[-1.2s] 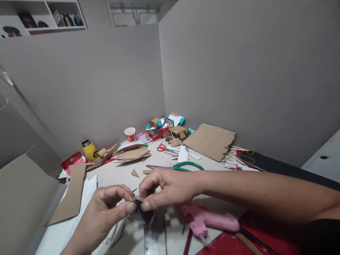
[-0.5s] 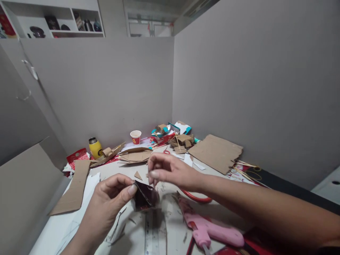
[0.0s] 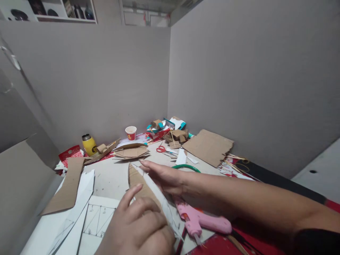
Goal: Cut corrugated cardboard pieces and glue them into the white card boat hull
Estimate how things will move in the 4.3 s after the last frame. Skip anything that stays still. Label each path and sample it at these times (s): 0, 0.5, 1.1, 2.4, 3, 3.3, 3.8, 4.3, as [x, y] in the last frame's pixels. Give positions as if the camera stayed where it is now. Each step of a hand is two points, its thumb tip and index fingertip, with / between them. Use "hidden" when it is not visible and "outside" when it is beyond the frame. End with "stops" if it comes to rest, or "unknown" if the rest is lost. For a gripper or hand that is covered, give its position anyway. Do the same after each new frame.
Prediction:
cardboard boat hull: [149, 193] [158, 186] [143, 205] [136, 200] [118, 185] [116, 183] [136, 161] [136, 190]
left hand: [165, 232]/[172, 237] [127, 189]/[131, 175] [142, 187]/[143, 179] [131, 173]/[140, 172] unknown
right hand: [139, 162]/[134, 181] [145, 155]/[142, 156] [143, 181]/[138, 176] [142, 175]/[139, 170] [128, 199]/[130, 169] [129, 196]/[129, 171] [156, 159]/[150, 163] [162, 192]/[144, 172]

